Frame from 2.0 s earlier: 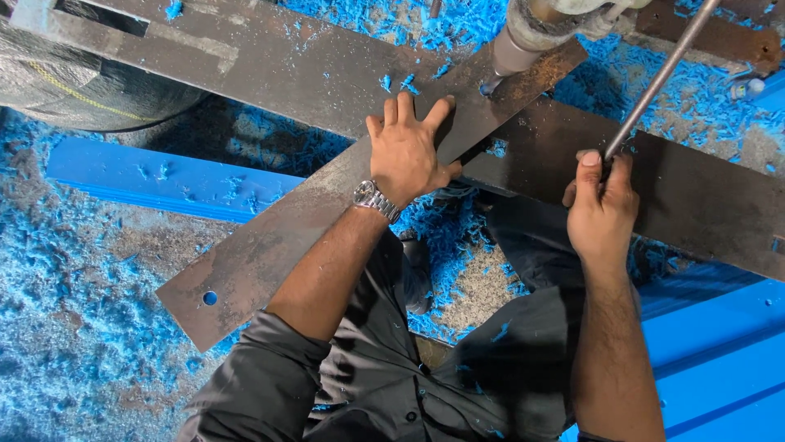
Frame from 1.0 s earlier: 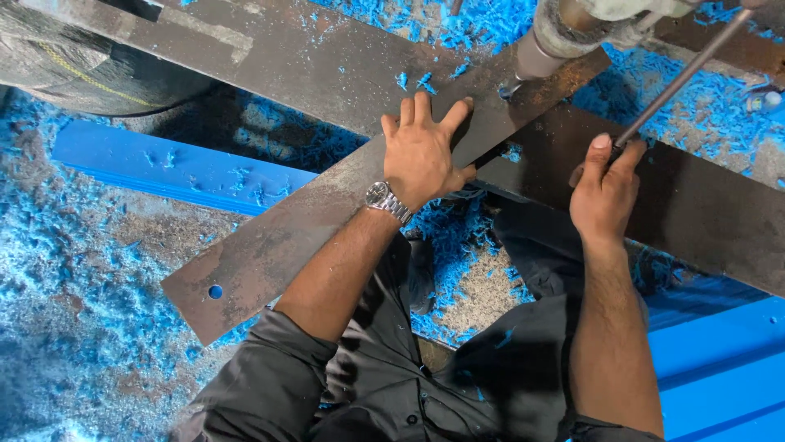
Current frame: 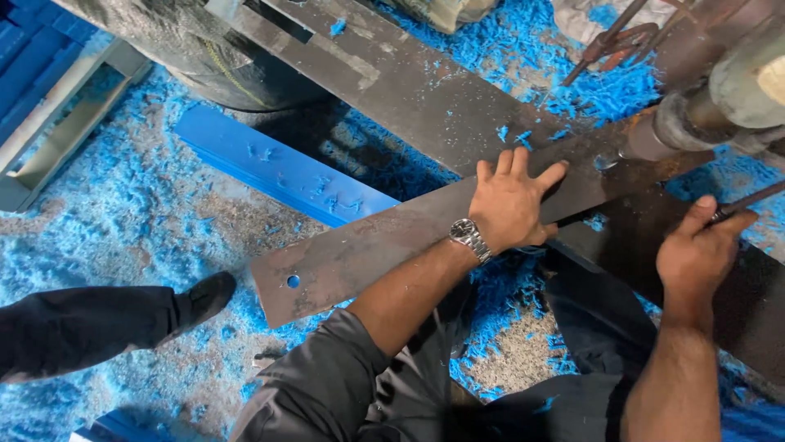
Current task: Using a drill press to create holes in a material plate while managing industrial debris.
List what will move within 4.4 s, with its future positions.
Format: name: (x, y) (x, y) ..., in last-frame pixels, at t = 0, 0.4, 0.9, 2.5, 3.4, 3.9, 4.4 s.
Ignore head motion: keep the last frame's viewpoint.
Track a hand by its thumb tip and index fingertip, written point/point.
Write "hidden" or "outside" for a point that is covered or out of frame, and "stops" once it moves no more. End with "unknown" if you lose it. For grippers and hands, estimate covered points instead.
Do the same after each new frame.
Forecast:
steel template plate stacked on blue plastic strip: (481, 219) (472, 226) (464, 224) (463, 236) (456, 231) (463, 228) (476, 217)
drill press feed lever: (751, 200) (770, 185) outside hidden outside outside hidden
left hand: (552, 235)/(566, 165) (549, 234)/(564, 164) (547, 236)/(563, 167) (553, 238)/(567, 171) (553, 236)/(563, 171) (555, 235)/(567, 170) (562, 233)/(585, 167)
right hand: (702, 213)/(746, 217) (706, 194)/(751, 200) (717, 170)/(774, 179) outside outside outside outside

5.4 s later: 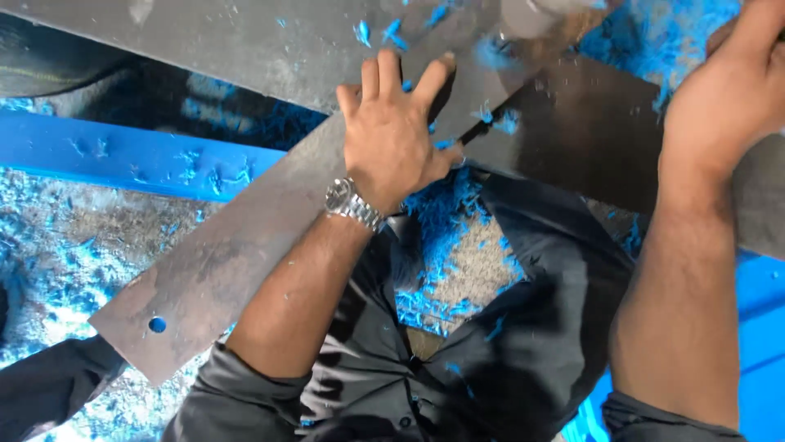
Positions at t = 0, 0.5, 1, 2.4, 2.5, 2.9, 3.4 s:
steel template plate stacked on blue plastic strip: (343, 178) (349, 172) (340, 178) (339, 186) (337, 187) (365, 203) (449, 286)
drill press feed lever: hidden hidden hidden hidden (740, 26) outside hidden
left hand: (459, 150)/(454, 52) (457, 155)/(450, 57) (457, 152)/(444, 58) (454, 163)/(443, 79) (453, 169)/(446, 81) (458, 214)/(474, 130) (477, 304)/(526, 247)
right hand: (768, 14)/(714, 58) (761, 13)/(714, 53) outside/(708, 6) unknown

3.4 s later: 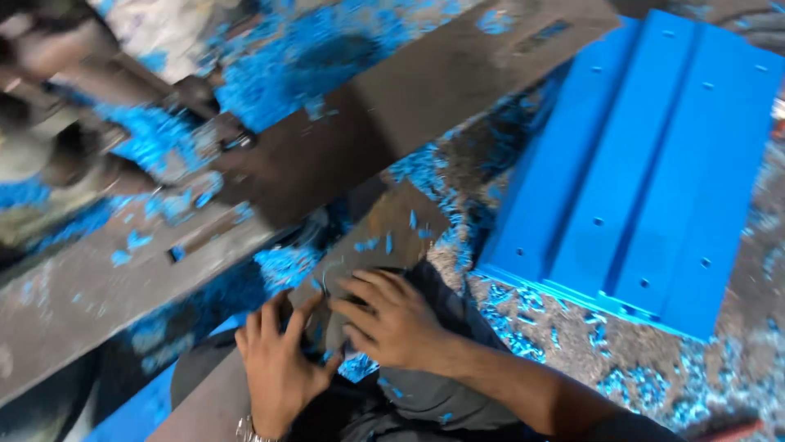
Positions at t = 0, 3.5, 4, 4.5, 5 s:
steel template plate stacked on blue plastic strip: (276, 374) (315, 290) (215, 328) outside (332, 373)
right hand: (353, 328)/(343, 299) (277, 295)/(308, 270) (239, 398)/(244, 348) unknown

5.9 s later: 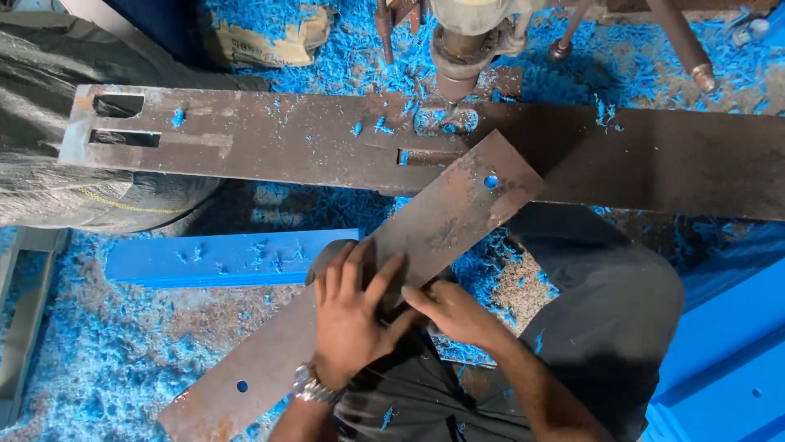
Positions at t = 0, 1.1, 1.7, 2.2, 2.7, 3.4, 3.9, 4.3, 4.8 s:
steel template plate stacked on blue plastic strip: (358, 289) (343, 281) (347, 283) (347, 282) (345, 282) (347, 276) stops
drill press feed lever: (678, 37) hidden hidden (611, 89) (570, 101) (568, 97) (569, 92) (571, 79) (569, 71)
left hand: (409, 310)/(391, 251) (438, 260)/(426, 192) (434, 225)/(409, 154) (446, 202)/(419, 134) stops

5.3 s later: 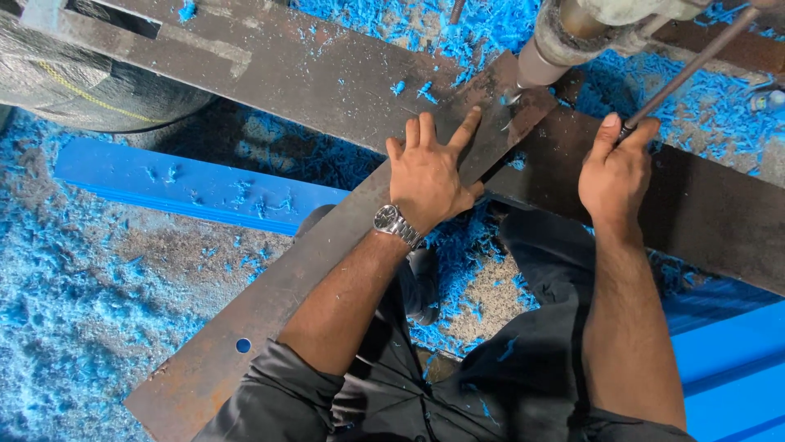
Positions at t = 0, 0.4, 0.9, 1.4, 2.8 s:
drill press feed lever: (689, 69) (688, 66) (698, 47) (695, 39) (769, 125)
right hand: (612, 121)/(639, 122) (610, 108)/(641, 108) (624, 80)/(671, 76) (626, 74)/(678, 46) outside/(762, 69)

